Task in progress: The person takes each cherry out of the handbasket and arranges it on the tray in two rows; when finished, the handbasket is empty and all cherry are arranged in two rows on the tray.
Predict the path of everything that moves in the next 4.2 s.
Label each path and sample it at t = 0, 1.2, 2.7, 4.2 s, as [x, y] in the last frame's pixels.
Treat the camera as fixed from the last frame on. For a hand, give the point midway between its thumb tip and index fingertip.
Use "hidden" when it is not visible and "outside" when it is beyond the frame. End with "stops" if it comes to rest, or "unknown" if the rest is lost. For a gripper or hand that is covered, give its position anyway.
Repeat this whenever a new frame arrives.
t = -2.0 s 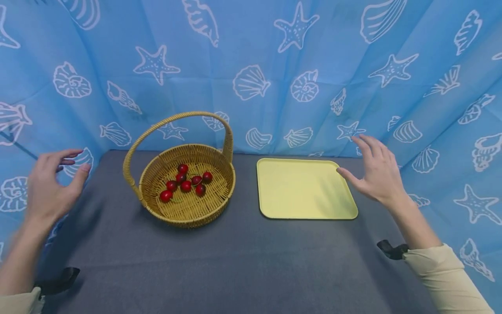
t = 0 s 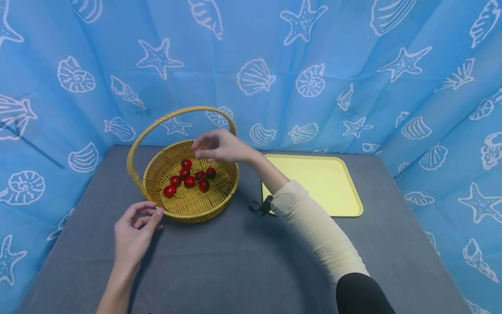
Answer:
red cherry: [187, 164] [186, 164] [181, 154] [207, 152]
right hand: [199, 154] [185, 156] [185, 154] [213, 152]

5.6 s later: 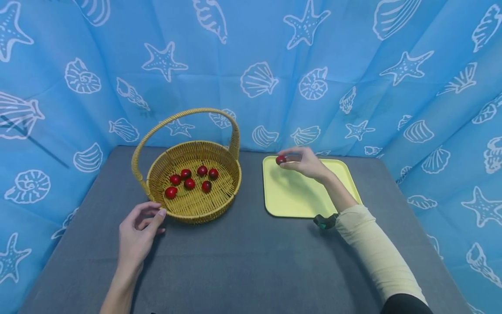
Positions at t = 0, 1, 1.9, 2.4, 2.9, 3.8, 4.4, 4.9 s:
red cherry: [281, 160] [274, 170] stops
right hand: [284, 161] [278, 172] [269, 163] [247, 164] [219, 164] [183, 159] [183, 165] [189, 177]

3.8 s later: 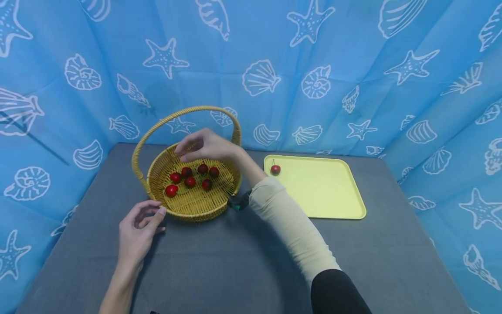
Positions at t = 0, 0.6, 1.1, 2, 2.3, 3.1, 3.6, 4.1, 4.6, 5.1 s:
red cherry: [190, 181] [190, 181] [190, 181] [190, 181] [189, 175] [200, 165] [234, 160] [269, 158] [292, 159] [303, 160]
right hand: [184, 158] [184, 163] [190, 176] [193, 183] [192, 176] [203, 166] [238, 161] [274, 160] [295, 161] [306, 162]

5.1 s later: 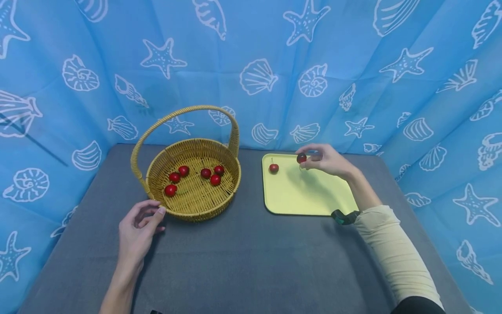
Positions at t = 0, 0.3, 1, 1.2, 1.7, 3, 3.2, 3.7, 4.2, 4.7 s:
red cherry: [301, 158] [302, 159] [298, 164] [296, 165] stops
right hand: [304, 160] [305, 159] [300, 167] [298, 169] [296, 170] [295, 159] [287, 158] [252, 158] [216, 157] [197, 149]

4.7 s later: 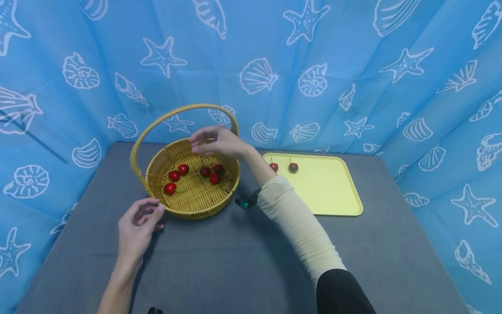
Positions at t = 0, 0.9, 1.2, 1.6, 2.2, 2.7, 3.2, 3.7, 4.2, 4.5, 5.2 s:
red cherry: [205, 172] [205, 172] [205, 172] [200, 172] [197, 164] [197, 159] [220, 156] [269, 152] [303, 153] [312, 158] [315, 167]
right hand: [196, 147] [196, 158] [201, 168] [203, 173] [199, 165] [200, 160] [224, 158] [273, 153] [305, 154] [315, 159] [319, 169]

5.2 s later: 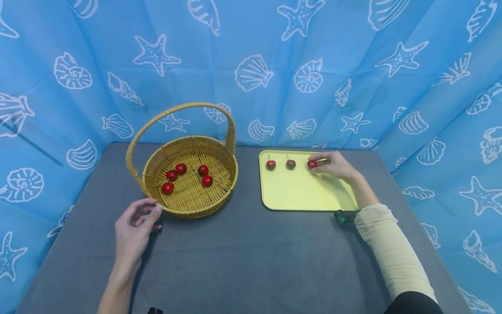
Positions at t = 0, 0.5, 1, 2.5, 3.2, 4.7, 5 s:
right hand: [316, 165] [313, 165] [317, 164] [257, 157] [208, 153] [184, 165] [184, 170]

